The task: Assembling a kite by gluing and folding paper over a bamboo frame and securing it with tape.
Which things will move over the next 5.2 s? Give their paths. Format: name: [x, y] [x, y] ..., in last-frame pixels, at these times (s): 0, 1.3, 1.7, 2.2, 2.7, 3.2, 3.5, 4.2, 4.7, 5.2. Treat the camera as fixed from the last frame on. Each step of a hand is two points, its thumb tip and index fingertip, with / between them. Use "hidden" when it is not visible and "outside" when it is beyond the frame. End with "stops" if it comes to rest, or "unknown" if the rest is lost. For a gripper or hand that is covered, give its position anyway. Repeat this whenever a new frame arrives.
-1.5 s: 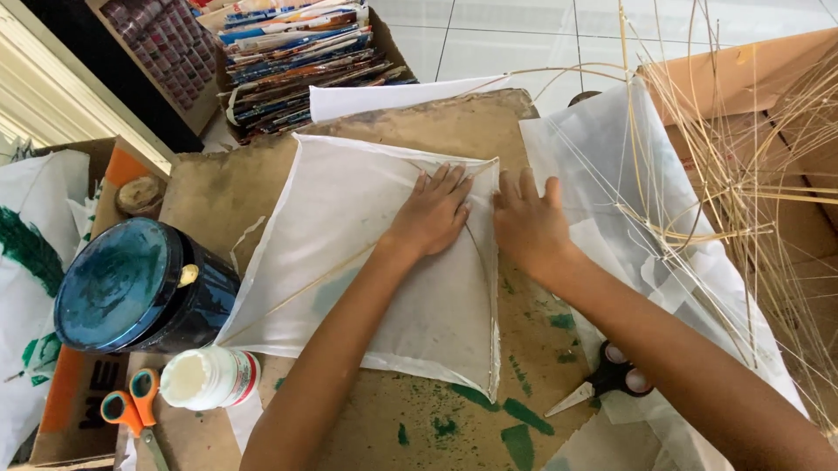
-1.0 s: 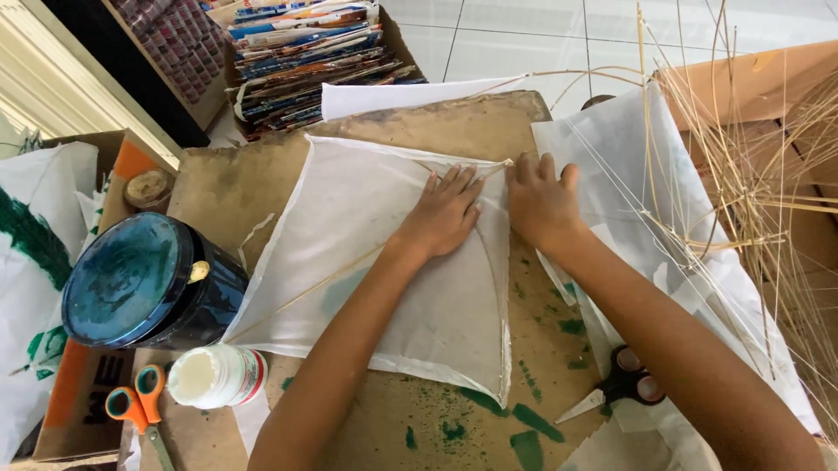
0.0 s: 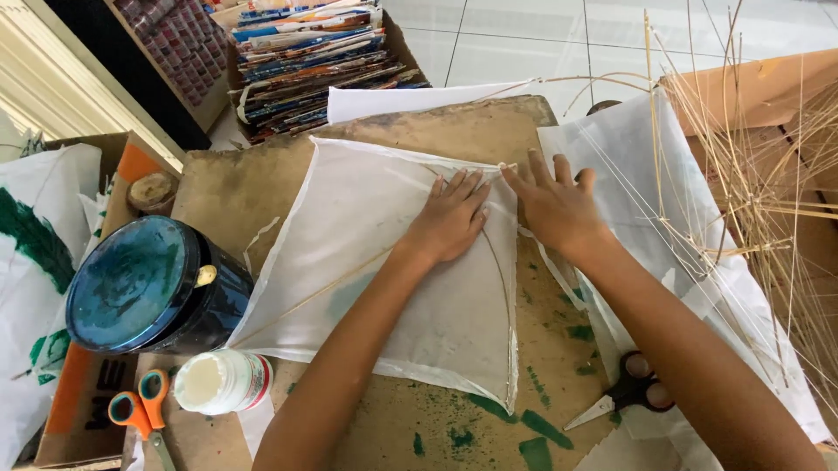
white plastic glue jar: [224, 382] [224, 382] [224, 382] [224, 382] [224, 382] [224, 382] [224, 382] [224, 382] [236, 370] [259, 388]
left hand: [488, 208]/[491, 186] [488, 208]/[490, 186] [488, 210]/[490, 186] [491, 210]/[492, 187] [495, 213]/[500, 177] [491, 281]/[497, 251] [489, 284]/[493, 257] [259, 326]/[268, 286] [191, 361]/[210, 342] [191, 367]/[257, 358]
right hand: [526, 208]/[511, 171] [530, 199]/[523, 175] [541, 214]/[527, 189] [547, 245]/[531, 217] [550, 293]/[530, 256] [552, 307]/[521, 285] [559, 312]/[536, 290] [382, 372]/[337, 333] [243, 438]/[230, 398] [252, 460]/[266, 434]

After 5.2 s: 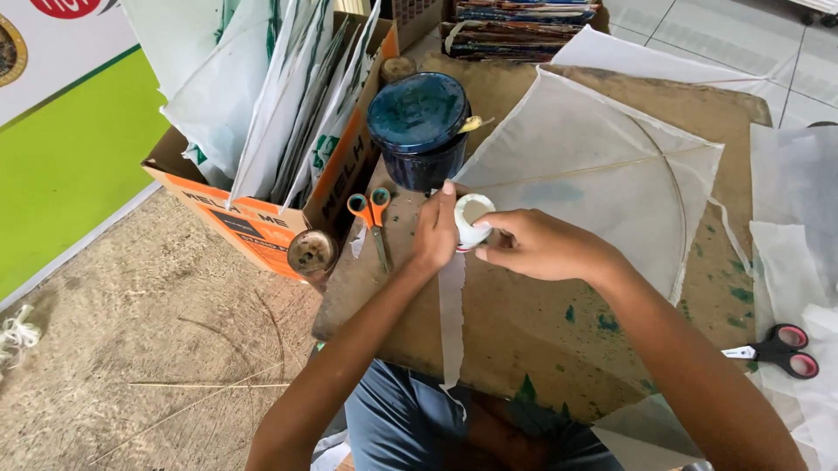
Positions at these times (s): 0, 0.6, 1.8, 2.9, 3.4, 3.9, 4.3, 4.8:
white plastic glue jar: [471, 221] [494, 236] [450, 216] stops
left hand: [443, 182]/[478, 199] [477, 212]/[491, 218] [696, 172]/[681, 171] [685, 198]/[685, 179] stops
right hand: [483, 249]/[479, 246] [517, 289]/[499, 252] [727, 246]/[716, 204] [713, 210]/[708, 192] [713, 270]/[698, 238] [692, 227]/[695, 210] [683, 268]/[697, 252] [673, 266]/[696, 247]

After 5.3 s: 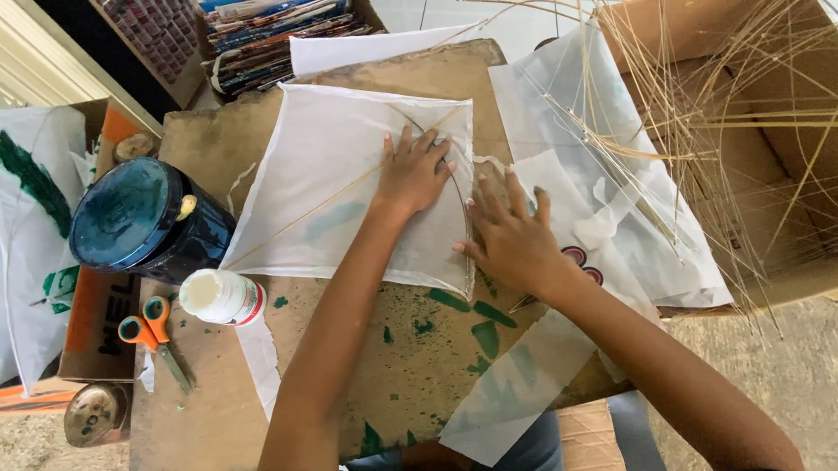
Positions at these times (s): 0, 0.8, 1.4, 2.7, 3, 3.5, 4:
left hand: [453, 163]/[448, 143] [445, 217]/[451, 192] [445, 216]/[453, 194] [445, 216]/[452, 193] [444, 215]/[452, 193] [444, 216]/[452, 193] [433, 209]/[439, 177]
right hand: [451, 243]/[472, 207] [453, 255]/[469, 217] [453, 245]/[472, 222] [445, 285]/[477, 237] [434, 294]/[469, 240] [433, 282]/[471, 225] [478, 238]/[487, 188]

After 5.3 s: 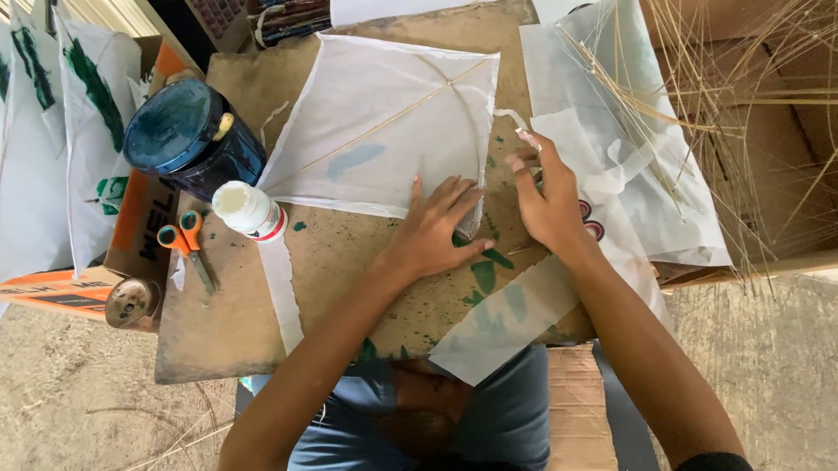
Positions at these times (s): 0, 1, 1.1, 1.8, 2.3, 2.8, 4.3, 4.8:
left hand: [492, 241]/[485, 191] [477, 228]/[484, 179] [475, 224]/[480, 175] [477, 204]/[465, 158] [468, 200]/[463, 150] [469, 203]/[464, 152] [469, 168]/[471, 126] [487, 158]/[477, 109]
right hand: [522, 164]/[519, 134] [518, 164]/[513, 139] [518, 165]/[512, 140] [517, 165]/[514, 139] [518, 165]/[515, 139] [520, 165]/[516, 139] [517, 176]/[505, 148] [523, 173]/[515, 141]

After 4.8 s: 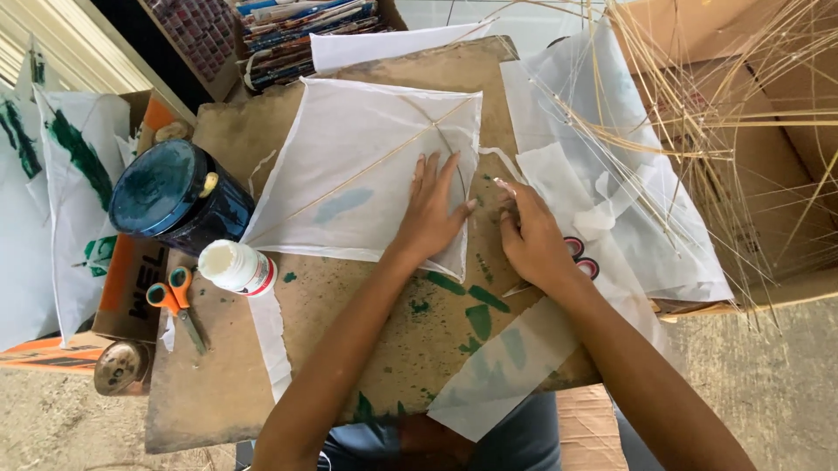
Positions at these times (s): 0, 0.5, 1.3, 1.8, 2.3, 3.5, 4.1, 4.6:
left hand: [472, 201]/[458, 153] [464, 185]/[452, 146] [478, 172]/[468, 126] [480, 174]/[473, 161] [470, 172]/[469, 161] [468, 169]/[469, 157] [462, 172]/[457, 173] [458, 175]/[464, 153]

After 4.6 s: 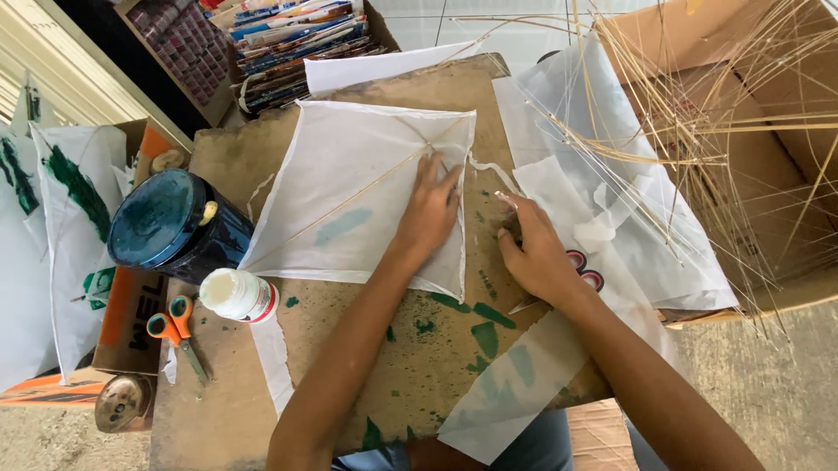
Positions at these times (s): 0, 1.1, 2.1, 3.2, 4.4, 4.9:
left hand: [457, 191]/[462, 169] [470, 191]/[459, 170] [414, 171]/[414, 137] [411, 148]/[410, 112] [410, 149]/[408, 113] [429, 200]/[441, 165]
right hand: [506, 231]/[499, 195] [504, 214]/[505, 177] [448, 167]/[453, 128] [438, 149]/[450, 108] [446, 145]/[447, 107] [467, 182]/[469, 133]

